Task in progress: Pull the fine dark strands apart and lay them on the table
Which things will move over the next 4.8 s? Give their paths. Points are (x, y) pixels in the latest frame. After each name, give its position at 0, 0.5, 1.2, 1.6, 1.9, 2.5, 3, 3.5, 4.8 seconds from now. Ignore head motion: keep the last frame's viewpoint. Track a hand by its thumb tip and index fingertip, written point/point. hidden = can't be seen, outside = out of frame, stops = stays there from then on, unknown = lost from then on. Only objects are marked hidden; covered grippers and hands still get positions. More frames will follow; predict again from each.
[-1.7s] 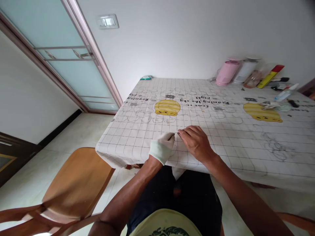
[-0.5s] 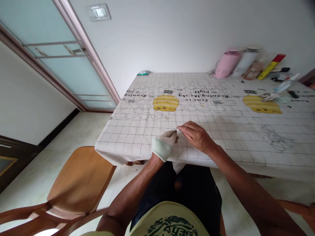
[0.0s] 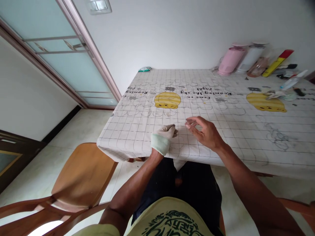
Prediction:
fine dark strand: (180, 126) (180, 126) (180, 133) (180, 138) (181, 135) (182, 131) (184, 119) (182, 112) hidden
left hand: (174, 127)/(176, 125) (177, 130)/(176, 128) (175, 133)/(176, 129) (176, 135)/(179, 133) (173, 131)/(175, 129) (174, 137)/(175, 145) (171, 135)/(172, 134) (168, 136)/(169, 134) (168, 135)/(167, 133)
right hand: (186, 129)/(183, 123) (185, 131)/(181, 130) (186, 138)/(181, 136) (183, 139)/(181, 142) (186, 136)/(184, 140) (186, 134)/(184, 136) (187, 120)/(187, 124) (186, 111)/(186, 114) (289, 122)/(286, 124)

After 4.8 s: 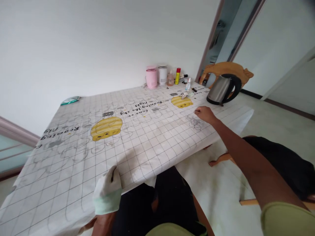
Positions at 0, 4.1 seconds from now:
left hand: (115, 170)/(116, 167) (188, 119)/(189, 123)

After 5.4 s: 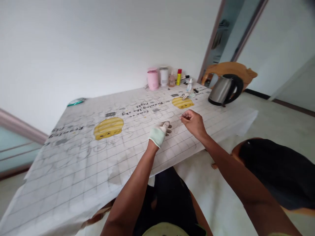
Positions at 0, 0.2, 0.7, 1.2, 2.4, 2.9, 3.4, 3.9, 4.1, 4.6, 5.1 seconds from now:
fine dark strand: (177, 120) (157, 129) (135, 140) (132, 151) (129, 160) (121, 165) (125, 162) (132, 177) (132, 175) (129, 171) (128, 168)
left hand: (168, 121)/(171, 124) (156, 129)/(159, 129) (128, 140)/(132, 140) (122, 148)/(121, 143) (119, 164)/(122, 168) (118, 165)/(121, 170) (124, 165)/(129, 162) (126, 168)/(132, 167) (124, 167)/(131, 162) (122, 165)/(126, 159) (121, 164)/(124, 158)
right hand: (180, 118)/(182, 118) (160, 127)/(161, 128) (137, 140)/(139, 141) (134, 150)/(139, 156) (131, 157)/(134, 162) (124, 164)/(122, 167) (127, 161)/(128, 167) (131, 159)/(131, 165) (130, 159)/(128, 163) (128, 159)/(120, 156) (126, 159)/(122, 153)

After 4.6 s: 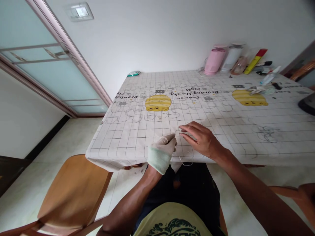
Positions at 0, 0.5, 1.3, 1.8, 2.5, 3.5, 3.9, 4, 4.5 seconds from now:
fine dark strand: (181, 147) (180, 143) (175, 140) (179, 136) (174, 143) (172, 144) (177, 141) (184, 134) (187, 114)
left hand: (174, 139)/(176, 134) (173, 137)/(175, 133) (172, 135)/(170, 129) (181, 149)/(184, 155) (167, 151)/(168, 157) (174, 134)/(176, 137) (170, 133)/(173, 132) (165, 132)/(167, 130) (160, 136)/(162, 133)
right hand: (184, 135)/(178, 129) (183, 134)/(179, 127) (177, 144)/(175, 145) (181, 140)/(175, 137) (181, 145)/(174, 144) (179, 152)/(171, 153) (184, 149)/(178, 147) (190, 140)/(186, 138) (190, 113)/(190, 115)

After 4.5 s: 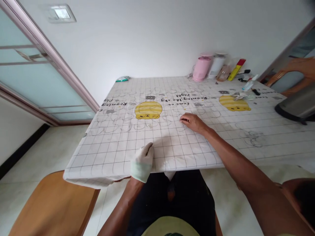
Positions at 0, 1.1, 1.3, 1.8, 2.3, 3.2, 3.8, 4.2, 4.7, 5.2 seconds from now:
fine dark strand: (178, 122) (177, 121) (176, 121) (193, 121) hidden hidden hidden hidden hidden hidden
fine dark strand: hidden hidden hidden hidden hidden (265, 128) (265, 130) (213, 136) (174, 146) (162, 151)
left hand: (151, 148)/(153, 143) (151, 147)/(153, 144) (151, 147)/(154, 144) (151, 147)/(152, 144) (151, 147)/(151, 144) (153, 147)/(151, 144) (156, 145)/(154, 142) (186, 138)/(180, 128) (167, 145)/(170, 143) (158, 155)/(154, 143)
right hand: (181, 121)/(181, 123) (179, 119)/(178, 121) (178, 120)/(177, 121) (200, 126)/(197, 127) (264, 130)/(268, 134) (260, 120)/(267, 122) (267, 119)/(271, 121) (218, 133)/(218, 134) (184, 141)/(184, 141) (164, 147)/(166, 148)

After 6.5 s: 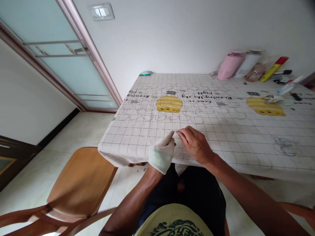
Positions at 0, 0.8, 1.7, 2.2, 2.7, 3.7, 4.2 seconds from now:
fine dark strand: (176, 132) (174, 135) (178, 134) (175, 138) (180, 135) (181, 141) (186, 139)
left hand: (171, 140)/(173, 132) (172, 137)/(173, 134) (170, 137)/(173, 136) (173, 140)/(177, 140) (175, 138)/(172, 133) (181, 144)/(183, 142) (183, 148)/(186, 150)
right hand: (180, 133)/(178, 138) (179, 134)/(176, 135) (183, 134)/(179, 127) (183, 140)/(179, 146) (185, 132)/(181, 134) (183, 138)/(182, 140) (187, 130)/(188, 132)

